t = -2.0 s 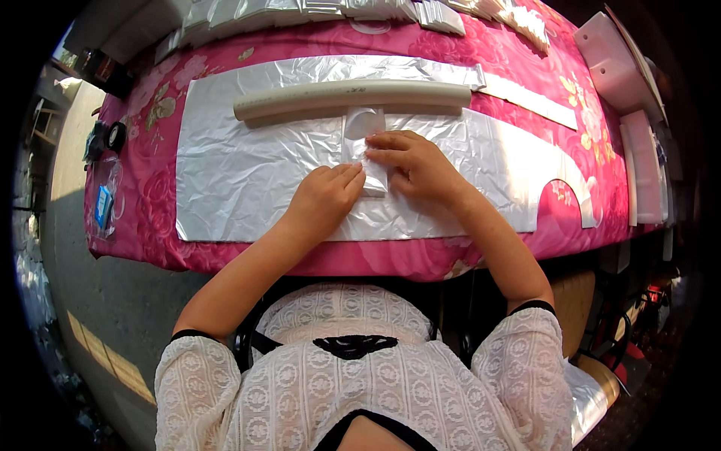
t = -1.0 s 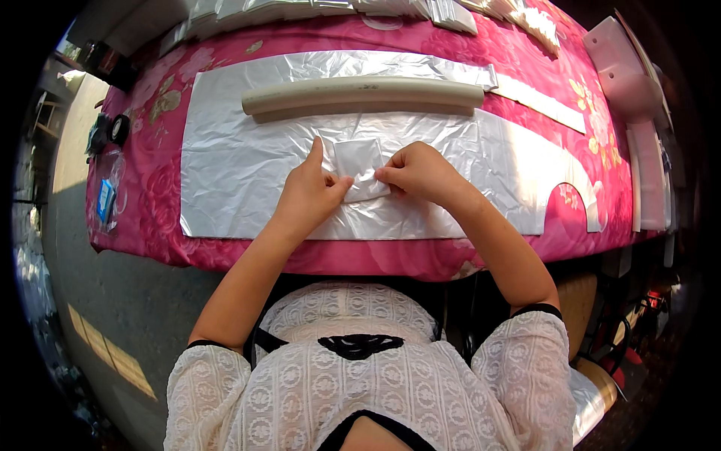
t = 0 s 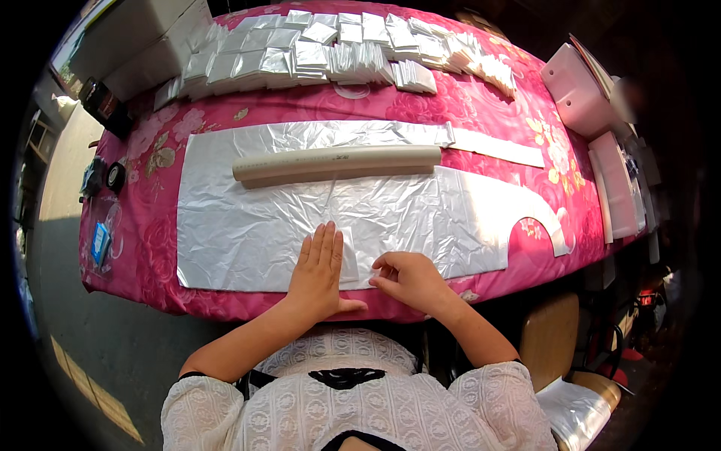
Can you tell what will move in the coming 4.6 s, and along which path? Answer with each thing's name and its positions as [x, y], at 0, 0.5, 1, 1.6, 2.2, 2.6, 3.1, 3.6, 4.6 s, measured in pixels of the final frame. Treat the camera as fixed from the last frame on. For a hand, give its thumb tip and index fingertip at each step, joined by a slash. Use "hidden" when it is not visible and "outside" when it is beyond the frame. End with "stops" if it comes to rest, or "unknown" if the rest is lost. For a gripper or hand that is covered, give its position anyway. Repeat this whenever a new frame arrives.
off-white plastic pipe: [337, 159] [337, 159] [337, 159] [337, 169] [388, 222] [395, 225] [403, 228] [408, 227] [412, 226]
white plastic apron: [342, 255] [337, 309] [437, 69] hidden hidden hidden hidden hidden hidden
white plastic apron: [327, 203] [327, 203] [327, 203] [327, 203] [393, 202] [405, 208] [403, 212] [412, 203] [357, 204]
left hand: [359, 301]/[336, 235] [335, 326]/[339, 277] [326, 275]/[310, 225] [349, 269]/[346, 219] [398, 264]/[382, 205] unknown
right hand: [375, 282]/[378, 269] [351, 301]/[342, 287] [436, 80]/[435, 72] [404, 203]/[392, 174] [504, 212]/[507, 195] [532, 211]/[539, 202] [496, 184]/[509, 175] [546, 141]/[540, 141] [379, 172]/[380, 140]

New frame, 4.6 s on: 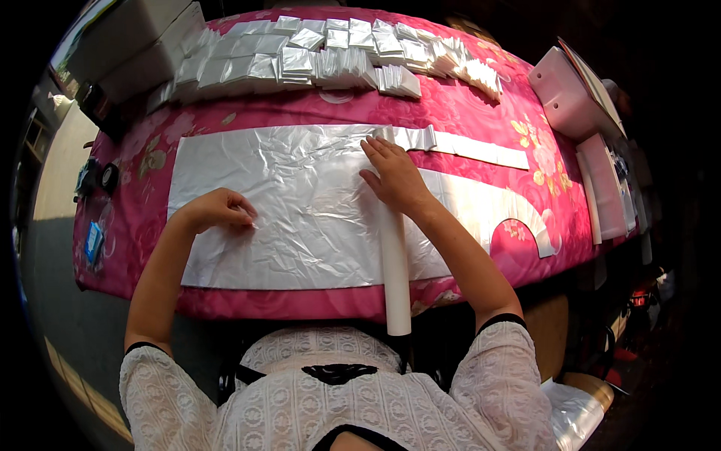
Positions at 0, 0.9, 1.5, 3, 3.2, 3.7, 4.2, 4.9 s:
off-white plastic pipe: [392, 228] [382, 231] [382, 231] [393, 233] [389, 235] [332, 232] [267, 237] [207, 244]
white plastic apron: [338, 206] [367, 216] [372, 221] [357, 205] [356, 202] [323, 202] [231, 215] [190, 221]
left hand: [249, 223]/[252, 219] [181, 303]/[184, 281] [333, 275]/[339, 255] [377, 252]/[376, 216] [380, 261]/[374, 217] [231, 265]/[209, 222] [172, 324]/[164, 291] [216, 326]/[191, 293]
right hand: [359, 175]/[361, 144] [533, 230]/[536, 222] [405, 261]/[408, 249] [390, 319]/[402, 317] [397, 311]/[409, 303] [307, 326]/[273, 280] [260, 238]/[238, 205] [171, 193]/[170, 155]

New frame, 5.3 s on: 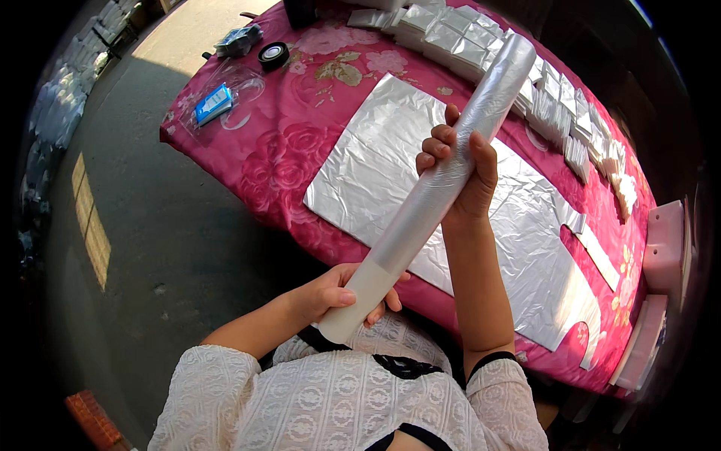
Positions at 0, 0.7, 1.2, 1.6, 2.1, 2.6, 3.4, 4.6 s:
off-white plastic pipe: [434, 189] [461, 222] [427, 242] [397, 270] [391, 273] [359, 287] [462, 247] [501, 178]
white plastic apron: [460, 152] [498, 199] [468, 221] [448, 251] [436, 260] [496, 233] [491, 231] [469, 246]
left hand: [352, 297]/[404, 276] [419, 324]/[428, 305] [400, 274]/[400, 278] [367, 307]/[371, 307] [364, 313]/[367, 309] [317, 311]/[326, 293] [428, 333]/[455, 290] [424, 321]/[451, 307]
right hand: [476, 135]/[444, 111] [498, 195]/[477, 173] [482, 200]/[475, 193] [522, 204]/[513, 201] [496, 216]/[491, 223] [565, 207]/[561, 206] [528, 208]/[533, 193] [515, 198]/[519, 173]

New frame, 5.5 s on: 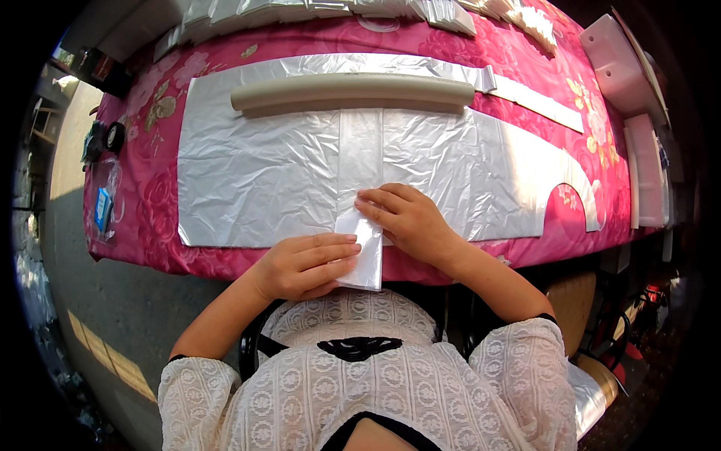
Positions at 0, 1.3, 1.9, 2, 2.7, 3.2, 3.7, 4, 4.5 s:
white plastic apron: [359, 209] [365, 154] [368, 193] [366, 178] [375, 165] [368, 169] [359, 151] [298, 261] [452, 44]
left hand: [340, 275]/[354, 255] [355, 200]/[360, 159] [344, 224]/[364, 193] [349, 208]/[352, 174] [380, 190]/[372, 139] [390, 200]/[358, 135] [330, 257]/[330, 240] [300, 281]/[306, 280] [316, 254]/[319, 229]
right hand: [383, 228]/[360, 204] [382, 179]/[370, 149] [391, 204]/[380, 193] [389, 190]/[386, 186] [382, 159]/[390, 175] [381, 180]/[393, 174] [326, 177]/[327, 135] [289, 282]/[278, 245] [466, 50]/[461, 49]

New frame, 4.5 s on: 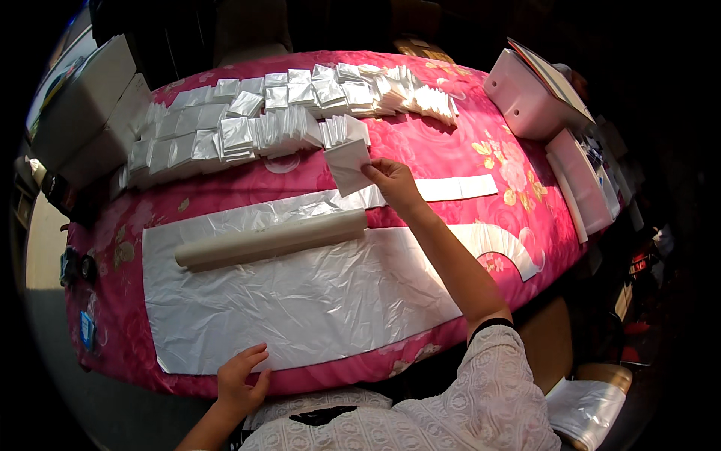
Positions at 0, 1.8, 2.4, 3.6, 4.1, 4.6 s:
off-white plastic pipe: [270, 239] [362, 297] [367, 300] stops
white plastic apron: [310, 282] [368, 273] [380, 284] [335, 278] [331, 273] [335, 267]
left hand: [268, 374]/[265, 356] [365, 345]/[367, 295] [370, 333]/[359, 291] [346, 311]/[346, 279] [350, 314]/[342, 277] [353, 316]/[346, 277]
right hand: [362, 169]/[359, 168] [499, 248]/[501, 236] [412, 297]/[415, 289] [381, 378]/[395, 372] [351, 223]/[355, 247] [503, 158]/[490, 147]

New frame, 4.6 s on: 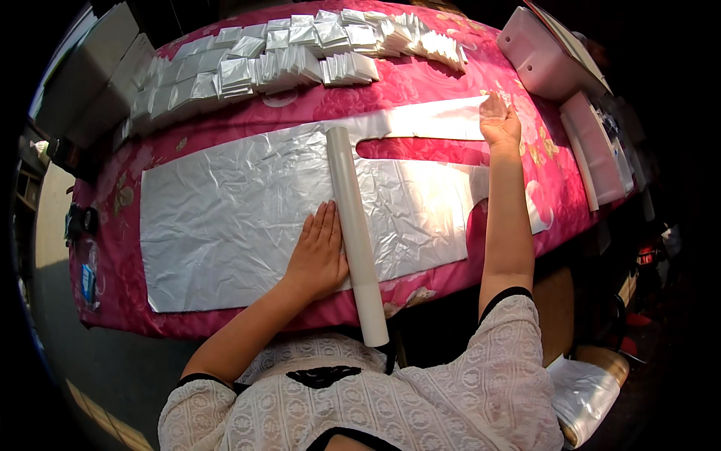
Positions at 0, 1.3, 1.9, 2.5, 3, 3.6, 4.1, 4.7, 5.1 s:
off-white plastic pipe: [357, 233] [357, 233] [351, 234] [187, 264] [164, 267] [166, 259] [213, 276] [236, 265] [253, 312]
white plastic apron: [323, 197] [308, 208] [307, 210] [193, 232] [166, 240] [172, 225] [225, 241] [246, 226] [275, 267]
left hand: [342, 253]/[336, 210] [199, 240]/[186, 222] [116, 287]/[108, 276] [121, 288]/[112, 275] [169, 323]/[146, 305] [206, 341]/[219, 319] [225, 365]/[246, 354] [225, 319]/[246, 310] [235, 364]/[257, 360]
right hand: [507, 104]/[493, 92] [582, 126]/[562, 127] [362, 256]/[352, 205] [228, 293]/[204, 265] [165, 271]/[148, 250] [153, 224]/[168, 206] [208, 236]/[218, 219] [217, 245]/[232, 224] [303, 153]/[306, 147]

